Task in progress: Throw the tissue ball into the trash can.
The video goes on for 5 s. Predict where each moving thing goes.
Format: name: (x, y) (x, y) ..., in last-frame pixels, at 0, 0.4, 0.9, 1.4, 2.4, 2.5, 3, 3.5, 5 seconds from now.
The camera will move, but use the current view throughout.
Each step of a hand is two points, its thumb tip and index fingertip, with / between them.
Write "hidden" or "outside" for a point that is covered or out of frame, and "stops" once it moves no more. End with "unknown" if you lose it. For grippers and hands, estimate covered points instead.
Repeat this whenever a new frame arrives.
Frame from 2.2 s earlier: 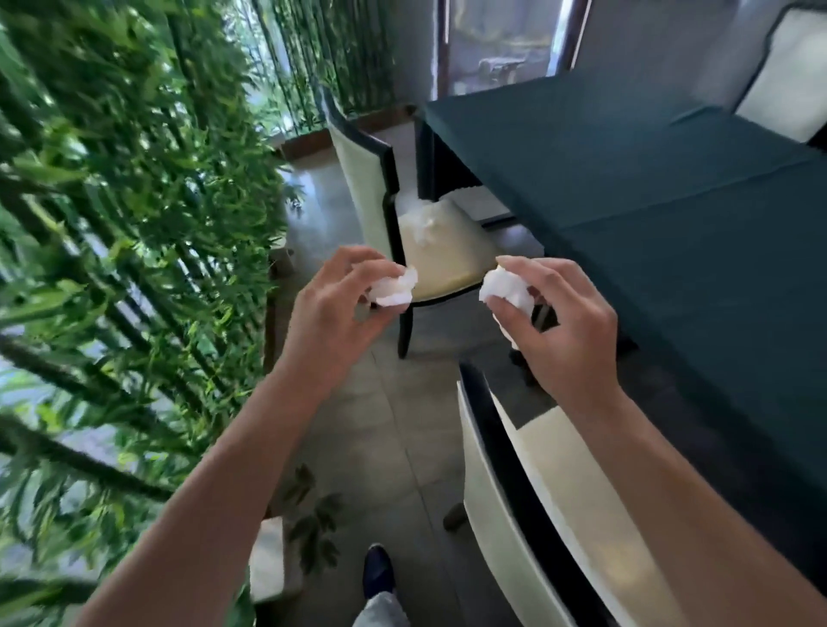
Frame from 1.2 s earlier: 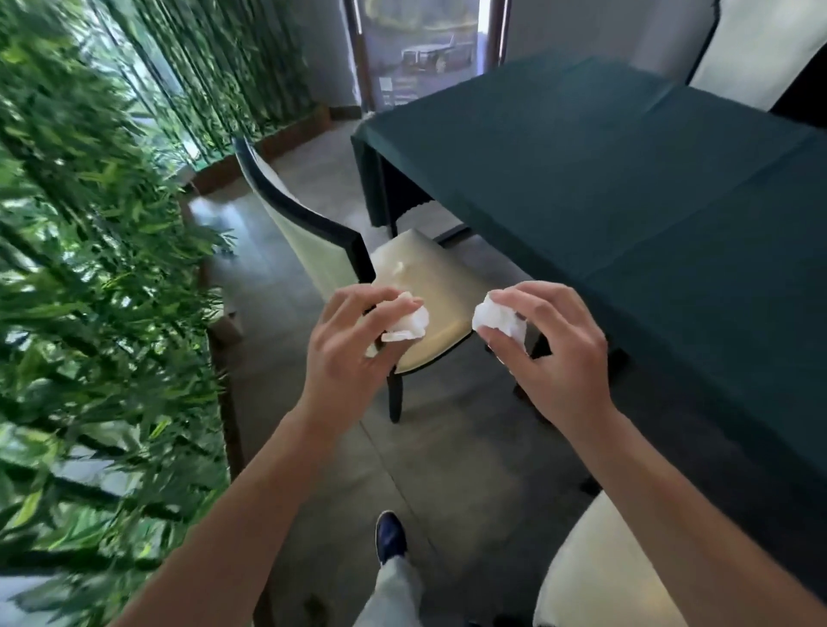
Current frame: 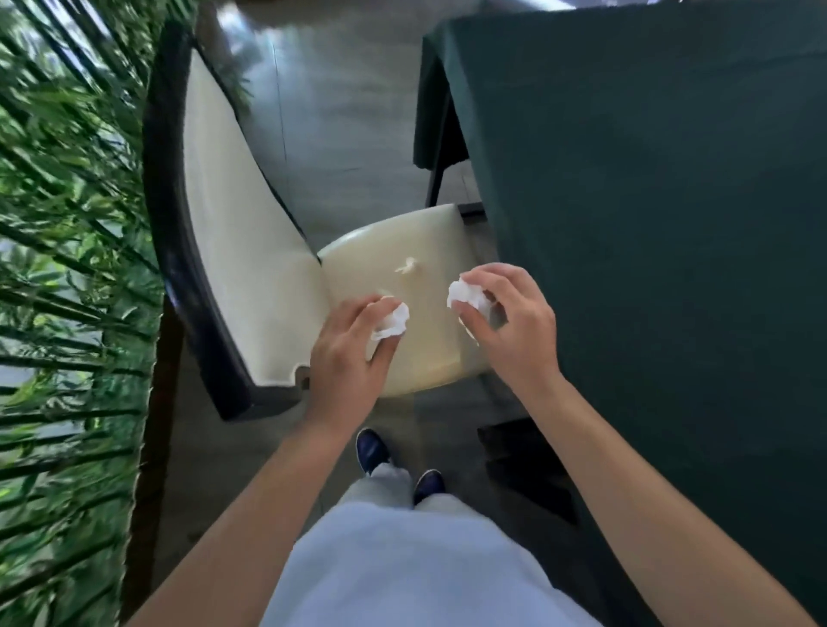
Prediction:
small crumpled white tissue: (392, 321) (393, 276) (391, 279) (398, 300) (385, 180) (375, 159) (298, 251) (99, 427) outside
large crumpled white tissue: (468, 297) (458, 256) (416, 244) (406, 266) (458, 176) (463, 164) (448, 237) (376, 365) (307, 16)
white tissue scrap: hidden hidden hidden hidden (414, 186) (411, 164) hidden hidden hidden
left hand: (397, 330)/(394, 301) (399, 284)/(390, 269) (392, 284)/(382, 278) (401, 307)/(395, 296) (416, 185)/(412, 176) (403, 152)/(406, 150) (256, 211)/(323, 215) (70, 385)/(103, 375) outside
right hand: (459, 296)/(470, 280) (451, 254)/(455, 243) (413, 248)/(412, 240) (406, 274)/(402, 263) (445, 172)/(440, 156) (449, 154)/(444, 142) (460, 176)/(418, 187) (380, 297)/(333, 301) outside

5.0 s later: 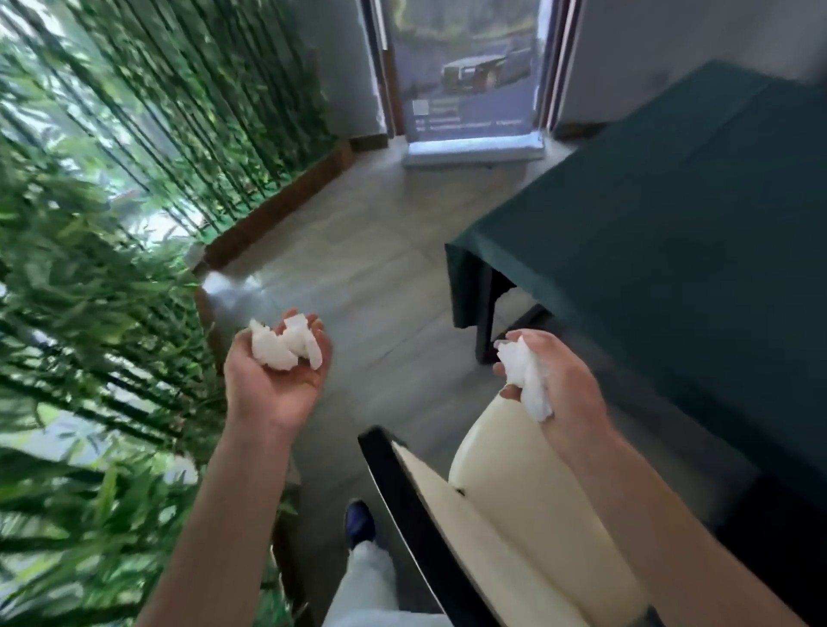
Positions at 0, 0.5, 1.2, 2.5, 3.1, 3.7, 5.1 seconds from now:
small crumpled white tissue: (283, 344) (285, 235) (379, 136) outside outside outside outside
large crumpled white tissue: (523, 374) (416, 263) (474, 154) (643, 3) outside outside outside
left hand: (266, 329)/(297, 315) (279, 222)/(301, 221) (379, 121)/(399, 128) outside outside outside outside
right hand: (523, 340)/(505, 342) (422, 237)/(413, 239) (487, 135)/(478, 132) outside outside outside outside

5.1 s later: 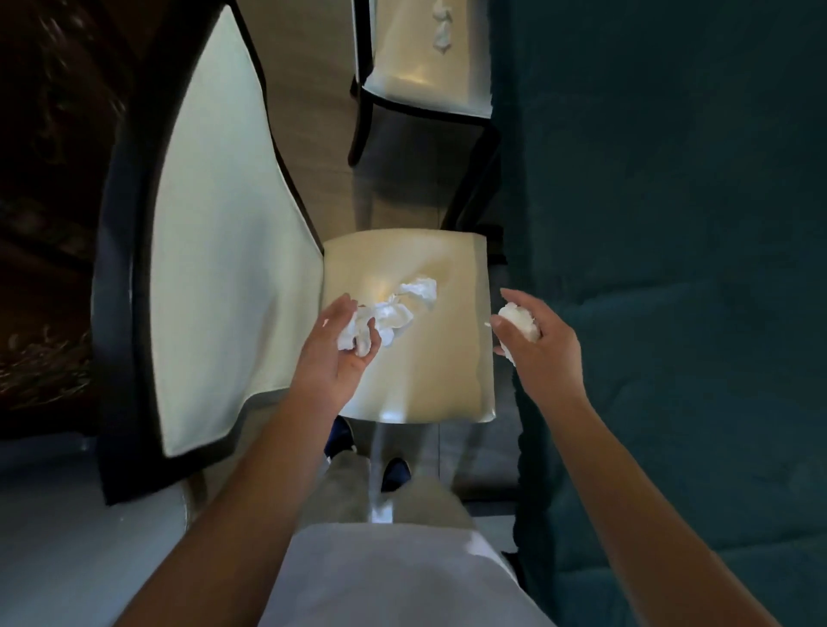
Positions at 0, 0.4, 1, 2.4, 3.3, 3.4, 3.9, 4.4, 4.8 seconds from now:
small crumpled white tissue: (355, 331) (364, 295) (387, 306) (378, 320) (30, 230) (0, 144) outside outside outside
large crumpled white tissue: (517, 324) (455, 269) (418, 291) (477, 330) (437, 318) (404, 281) (443, 149) (498, 89) (483, 7)
wide wrinkled white tissue: (392, 318) (392, 318) (402, 310) (410, 316) hidden hidden hidden hidden hidden
small wrinkled white tissue: (417, 290) (417, 290) (408, 286) (447, 294) hidden hidden hidden hidden hidden
left hand: (357, 304)/(354, 302) (377, 296)/(368, 283) (401, 325)/(395, 306) (393, 314)/(389, 291) outside outside outside outside outside
right hand: (501, 314)/(505, 291) (446, 271)/(447, 257) (427, 301)/(422, 287) (471, 341)/(471, 303) (435, 338)/(450, 281) (395, 304)/(421, 239) (441, 159)/(463, 118) (492, 98)/(514, 77) (475, 12)/outside

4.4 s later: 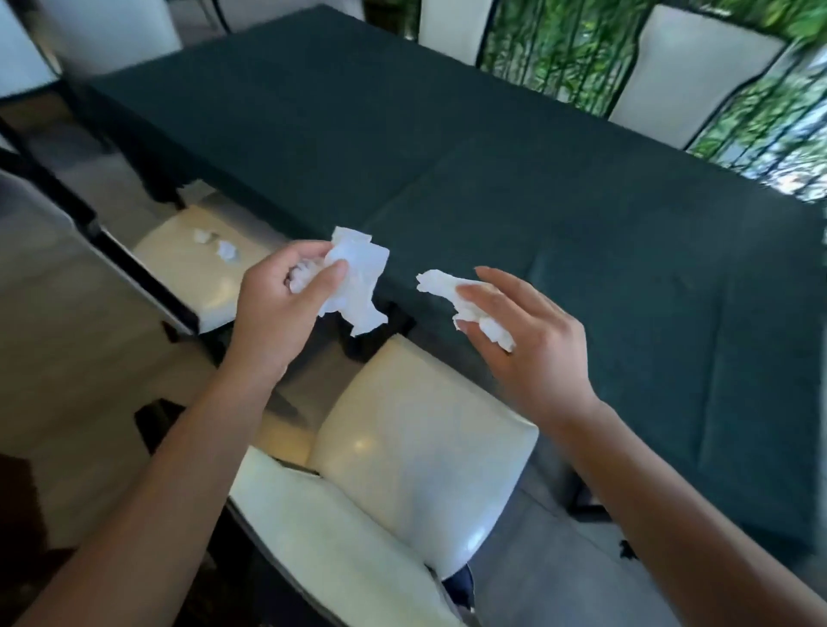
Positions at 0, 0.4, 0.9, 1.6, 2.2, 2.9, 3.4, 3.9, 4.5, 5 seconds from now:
small crumpled white tissue: (344, 277) (328, 277) (192, 224) (42, 151) (41, 146) (44, 77) (122, 119) (188, 215) (208, 228) (200, 222)
large crumpled white tissue: (467, 304) (440, 286) (376, 250) (225, 177) (179, 152) (131, 85) (168, 122) (211, 219) (227, 248) (212, 244)
left hand: (341, 263)/(340, 250) (330, 264)/(330, 249) (192, 211)/(192, 200) (37, 138)/(30, 129) (35, 133)/(37, 129) (38, 63)/(47, 66) (121, 109)/(120, 109) (184, 208)/(184, 211) (210, 238)/(206, 228) (194, 227)/(194, 222)
right hand: (470, 311)/(467, 292) (440, 292)/(446, 271) (378, 256)/(383, 238) (222, 186)/(229, 170) (178, 157)/(184, 140) (130, 89)/(135, 76) (164, 126)/(169, 120) (207, 221)/(213, 218) (221, 259)/(225, 245) (216, 251)/(218, 240)

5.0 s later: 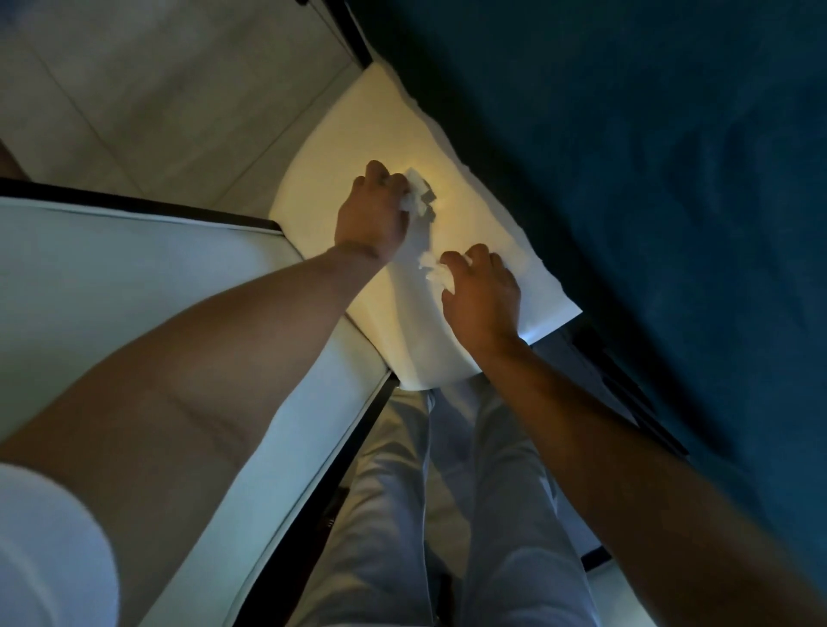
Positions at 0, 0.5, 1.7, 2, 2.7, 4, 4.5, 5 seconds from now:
small crumpled white tissue: (412, 193) (274, 3) hidden hidden hidden hidden hidden outside
large crumpled white tissue: (441, 271) (424, 207) hidden hidden hidden hidden hidden outside
left hand: (402, 211)/(399, 189) (285, 28)/outside unknown
right hand: (448, 293)/(453, 262) (423, 248)/(431, 174) unknown

